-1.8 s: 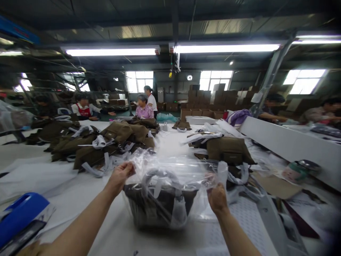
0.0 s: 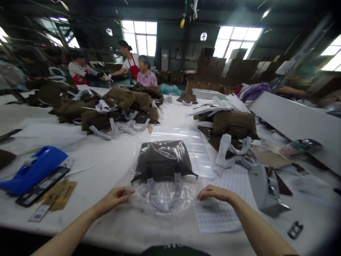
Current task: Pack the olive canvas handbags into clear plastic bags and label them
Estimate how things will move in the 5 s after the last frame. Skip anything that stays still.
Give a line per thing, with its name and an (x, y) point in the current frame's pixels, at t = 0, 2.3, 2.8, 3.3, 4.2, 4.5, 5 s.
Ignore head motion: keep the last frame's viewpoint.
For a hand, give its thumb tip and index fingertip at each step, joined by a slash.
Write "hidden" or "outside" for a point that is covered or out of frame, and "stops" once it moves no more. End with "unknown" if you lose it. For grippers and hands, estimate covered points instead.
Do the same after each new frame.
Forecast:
olive canvas handbag: (164, 164) (151, 153) (151, 153) (164, 168) (164, 169) (168, 162) (168, 166)
clear plastic bag: (164, 178) (148, 155) (148, 155) (163, 183) (164, 184) (164, 179) (165, 179)
left hand: (129, 196)/(130, 193) outside/(24, 173) unknown

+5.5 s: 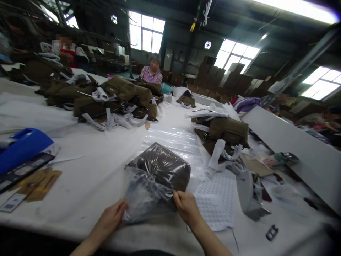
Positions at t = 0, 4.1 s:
left hand: (126, 205)/(125, 213) (147, 186)/(141, 172)
right hand: (176, 193)/(178, 207) (147, 175)/(148, 164)

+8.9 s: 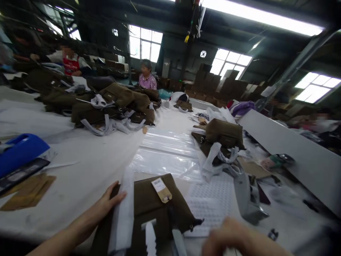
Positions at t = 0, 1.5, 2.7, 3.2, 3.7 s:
olive canvas handbag: (149, 213) (157, 183) hidden (176, 166) (176, 166)
clear plastic bag: (168, 155) (168, 155) (168, 155) (168, 147) (168, 148)
left hand: (123, 185)/(118, 181) (157, 187)/(163, 172) unknown
right hand: (212, 238)/(192, 205) (163, 191)/(164, 176) (183, 165)/(181, 166) (186, 159)/(184, 158) (191, 161)/(187, 159)

